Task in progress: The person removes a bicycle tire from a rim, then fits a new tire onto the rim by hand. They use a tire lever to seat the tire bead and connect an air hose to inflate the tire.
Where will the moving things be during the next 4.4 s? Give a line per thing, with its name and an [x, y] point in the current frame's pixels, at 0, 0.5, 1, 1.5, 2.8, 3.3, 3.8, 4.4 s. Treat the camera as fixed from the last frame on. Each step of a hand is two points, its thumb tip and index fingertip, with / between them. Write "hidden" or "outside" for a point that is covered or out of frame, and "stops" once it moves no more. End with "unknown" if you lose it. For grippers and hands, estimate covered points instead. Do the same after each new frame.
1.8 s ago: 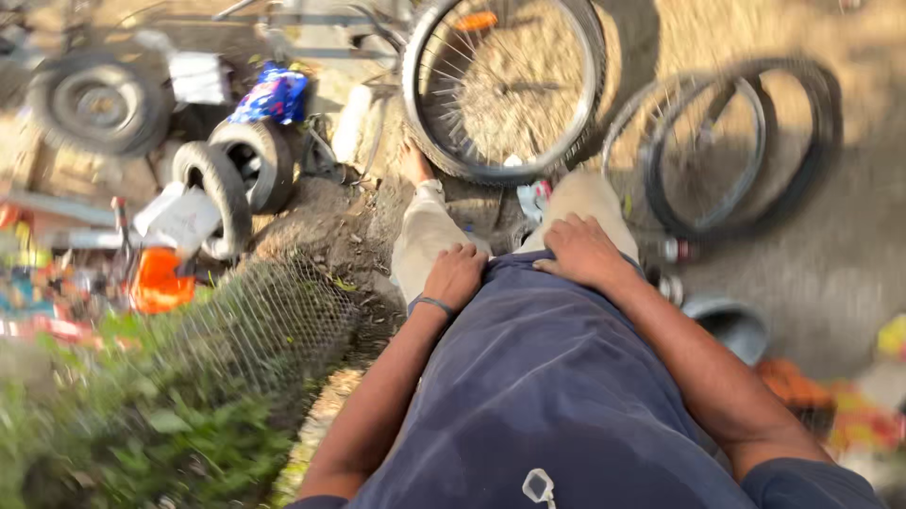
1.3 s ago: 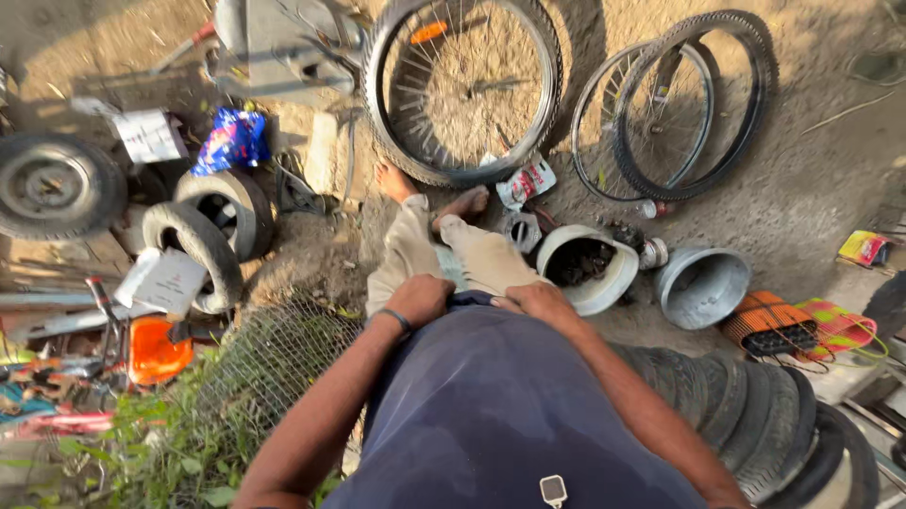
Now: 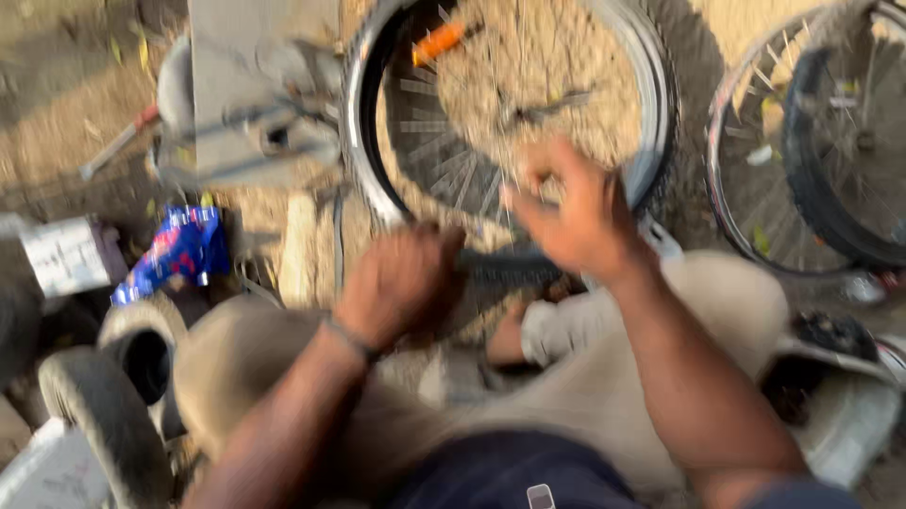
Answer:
bicycle wheel with knobby tire and orange reflector: [512, 116] [512, 116] [512, 116] [510, 100] [512, 83] [575, 79] [637, 154] [618, 171]
left hand: [447, 271]/[443, 248] [434, 205]/[447, 203] [434, 221]/[444, 201] [436, 229]/[432, 227] [416, 90]/[344, 78] [482, 84]/outside [498, 96]/[490, 43] [484, 127]/[484, 57]
right hand: [510, 191]/[527, 165] [502, 204]/[522, 174] [456, 240]/[457, 202] [448, 257]/[454, 229] [405, 164]/[396, 140] [517, 85]/[413, 78] [708, 132]/[598, 72] [726, 145]/[604, 56]

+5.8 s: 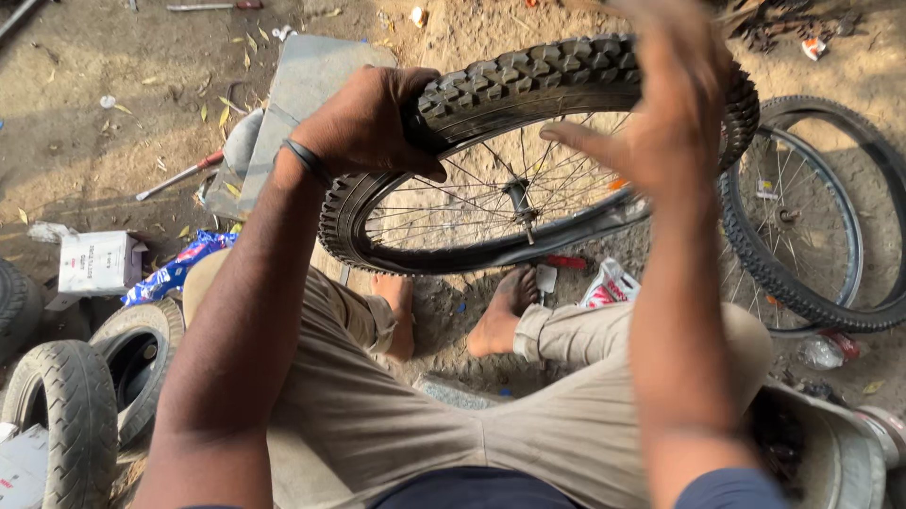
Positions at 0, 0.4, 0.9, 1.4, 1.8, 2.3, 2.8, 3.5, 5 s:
bicycle wheel with knobby tire and orange reflector: [524, 177] [516, 197] [515, 194] [527, 183] [532, 184] [570, 206] [540, 174] [530, 175] [549, 161]
left hand: [439, 175]/[434, 116] [428, 197]/[435, 132] [460, 160]/[458, 113] [471, 154]/[460, 111] [465, 147]/[449, 111] [472, 189]/[487, 99] [501, 113]/[455, 76] [464, 124]/[404, 101] [502, 148]/[477, 79]
right hand: [552, 129]/[630, 59] [550, 168]/[571, 94] [558, 137]/[653, 44] [626, 61]/[634, 84] [694, 68]/[673, 57] [663, 90]/[692, 115] [609, 84]/[611, 62] [637, 98]/[600, 86] [638, 129]/[562, 97]

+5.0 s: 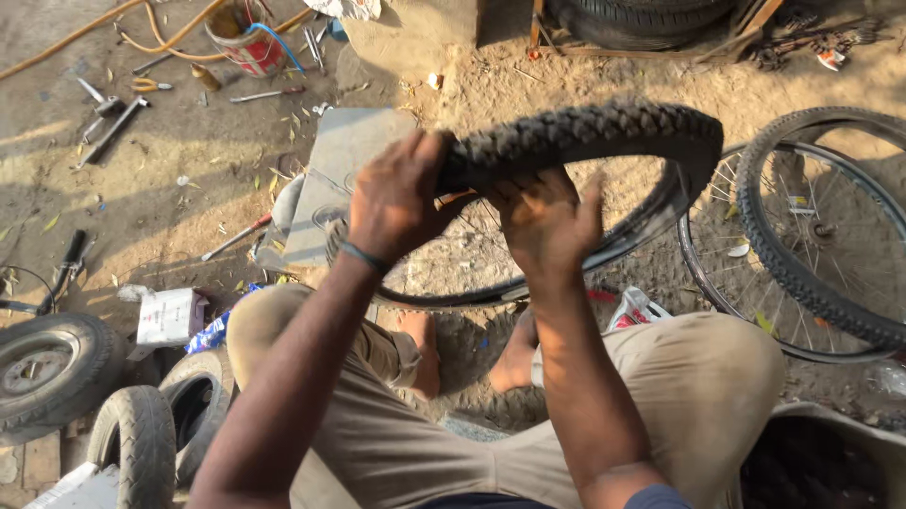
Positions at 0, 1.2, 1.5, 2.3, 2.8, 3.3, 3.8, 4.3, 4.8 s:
bicycle wheel with knobby tire and orange reflector: [521, 205] [509, 219] [510, 236] [509, 218] [517, 237] [514, 191] [525, 210] [517, 215] [494, 229]
left hand: [479, 198]/[450, 145] [440, 200]/[410, 167] [435, 220]/[396, 188] [495, 158]/[445, 149] [466, 207]/[422, 182] [435, 161]/[412, 125] [436, 199]/[413, 156] [450, 220]/[417, 167] [449, 197]/[411, 156]
right hand: [599, 170]/[525, 151] [642, 166]/[604, 160] [649, 162]/[599, 155] [522, 59]/[561, 93] [706, 175]/[641, 164] [521, 163]/[503, 155] [572, 191]/[511, 158] [626, 204]/[537, 171] [653, 191]/[574, 140]

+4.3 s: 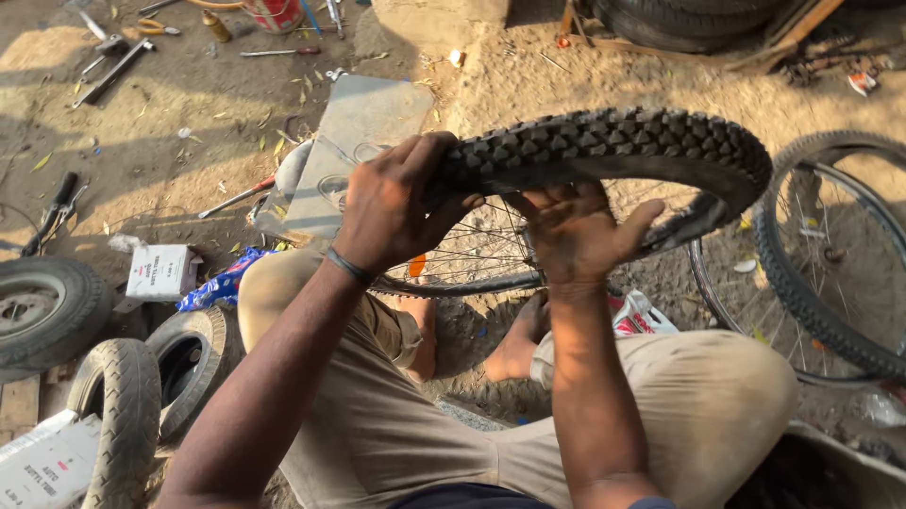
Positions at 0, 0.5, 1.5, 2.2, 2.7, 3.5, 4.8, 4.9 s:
bicycle wheel with knobby tire and orange reflector: [545, 205] [519, 217] [510, 238] [540, 213] [530, 233] [512, 225] [526, 198] [531, 204]
left hand: [477, 202]/[450, 143] [479, 178]/[443, 132] [517, 135]/[498, 117] [479, 182]/[439, 144] [508, 176]/[486, 100] [532, 158]/[488, 112] [523, 143]/[476, 102] [522, 141]/[475, 104]
right hand: [656, 206]/[570, 162] [687, 195]/[613, 134] [546, 115]/[550, 117] [696, 167]/[641, 159] [688, 195]/[623, 150] [609, 156]/[592, 143] outside outside

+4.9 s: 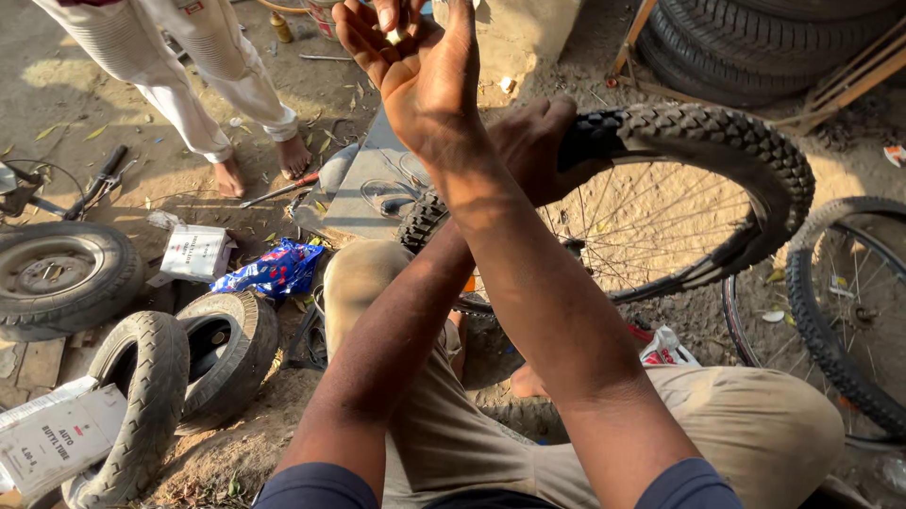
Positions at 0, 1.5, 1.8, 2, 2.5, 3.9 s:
bicycle wheel with knobby tire and orange reflector: [602, 219] hidden hidden hidden [628, 252] [577, 224]
right hand: outside/[403, 6] [686, 462]/[690, 461] [682, 429]/[686, 430] [680, 423]/[693, 424] [830, 270]/[801, 262] [715, 187]/[690, 181]

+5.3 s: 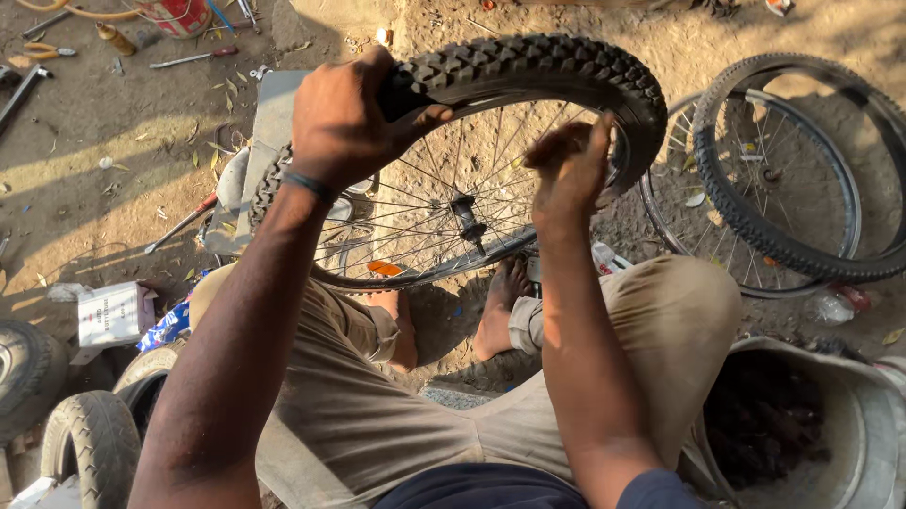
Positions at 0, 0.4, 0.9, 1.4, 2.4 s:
bicycle wheel with knobby tire and orange reflector: [464, 191] [471, 184] [458, 172] [452, 186] [474, 187]
left hand: [446, 120]/[385, 92] [419, 146]/[378, 51] [446, 103]/[420, 47] [488, 89]/[439, 67] [483, 98]/[430, 67]
right hand: [642, 118]/[584, 121] [573, 114]/[533, 110] [587, 137]/[533, 104] [570, 86]/[541, 101] [634, 84]/[604, 75]

